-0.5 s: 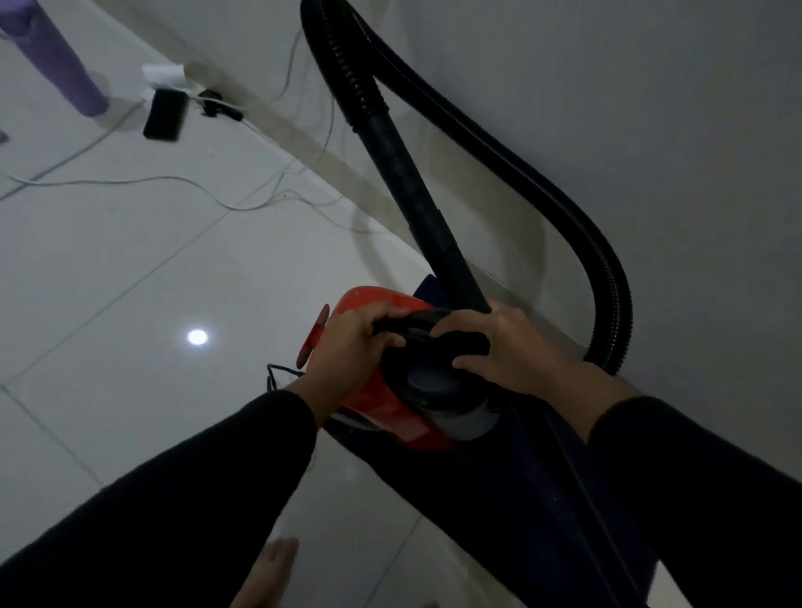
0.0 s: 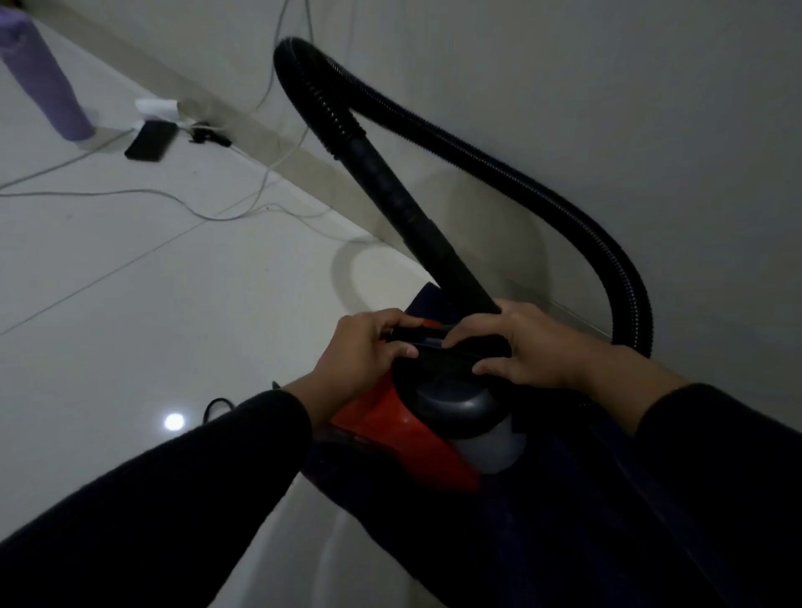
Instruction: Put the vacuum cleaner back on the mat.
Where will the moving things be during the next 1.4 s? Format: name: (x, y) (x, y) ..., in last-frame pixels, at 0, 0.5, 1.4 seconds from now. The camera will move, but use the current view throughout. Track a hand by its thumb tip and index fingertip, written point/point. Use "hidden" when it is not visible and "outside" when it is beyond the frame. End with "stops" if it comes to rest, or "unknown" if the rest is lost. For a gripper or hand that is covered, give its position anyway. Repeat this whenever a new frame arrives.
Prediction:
red and black canister vacuum cleaner: (424, 404) (409, 417) (409, 417)
black vacuum hose with wand: (382, 186) (406, 180) (401, 228)
left hand: (412, 352)/(422, 324) (390, 313)/(366, 291) (438, 268)/(428, 246)
right hand: (471, 370)/(439, 341) (471, 379)/(478, 275) (474, 366)/(477, 318)

